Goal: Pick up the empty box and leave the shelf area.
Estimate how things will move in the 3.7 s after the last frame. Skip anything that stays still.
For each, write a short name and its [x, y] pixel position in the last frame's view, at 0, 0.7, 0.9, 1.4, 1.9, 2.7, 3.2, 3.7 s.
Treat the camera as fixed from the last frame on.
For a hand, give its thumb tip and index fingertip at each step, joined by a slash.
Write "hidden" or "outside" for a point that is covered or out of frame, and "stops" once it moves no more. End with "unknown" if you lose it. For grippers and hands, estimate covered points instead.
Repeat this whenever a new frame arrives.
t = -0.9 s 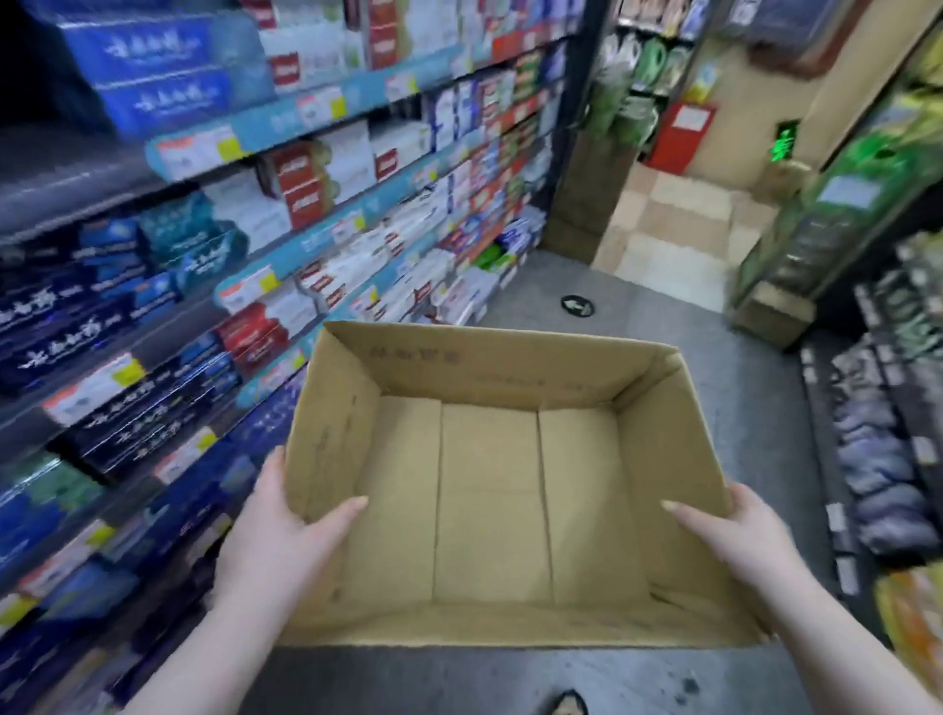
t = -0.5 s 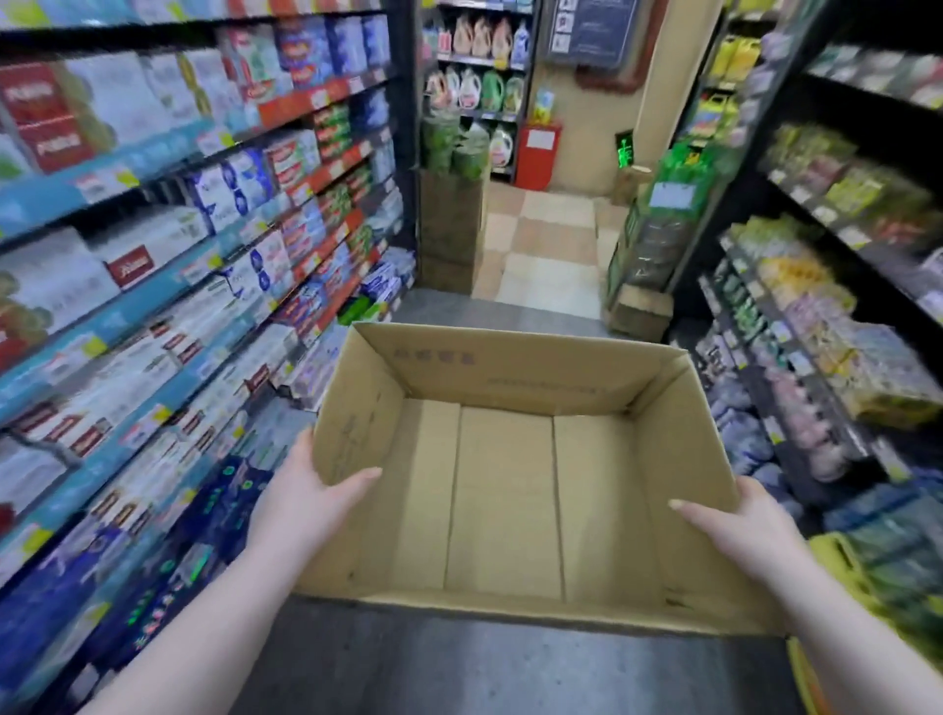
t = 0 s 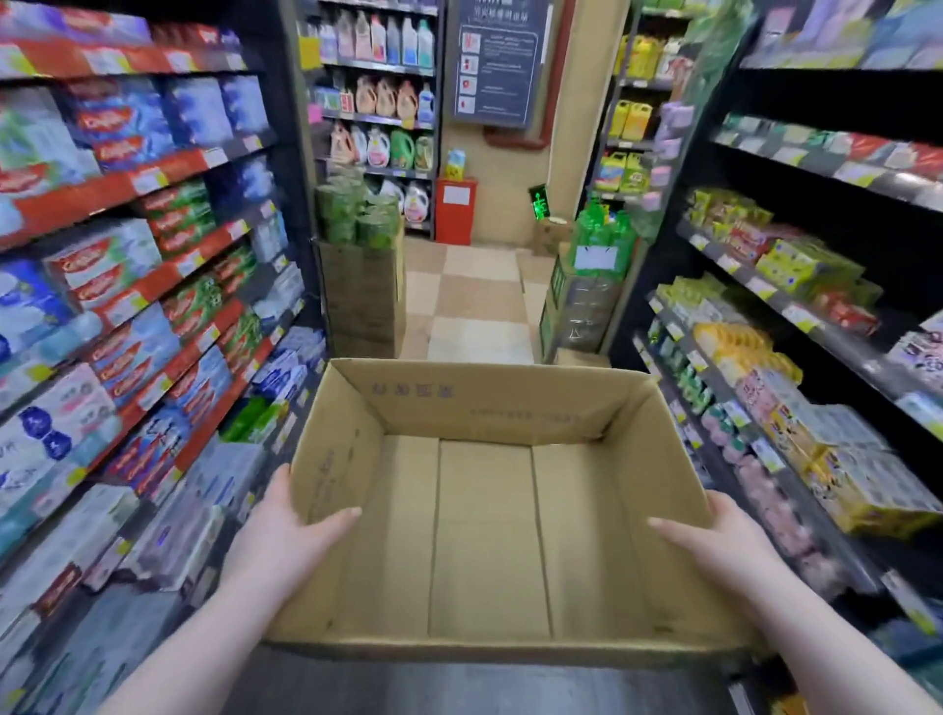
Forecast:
empty brown cardboard box: [492, 509] [547, 288] [536, 258] [512, 208] [514, 182] [471, 162] [434, 174] [413, 227]
left hand: [361, 503]/[296, 460] [489, 270]/[462, 262] [483, 247]/[457, 242] [472, 198]/[451, 192] [483, 180]/[462, 175] [447, 159]/[429, 157] [423, 175]/[411, 178] [412, 231]/[401, 237]
right hand: [643, 524]/[672, 503] [616, 293]/[633, 296] [592, 259]/[603, 260] [554, 214]/[564, 217] [548, 180]/[555, 183] [494, 159]/[500, 161] [448, 170]/[447, 173] [421, 219]/[420, 221]

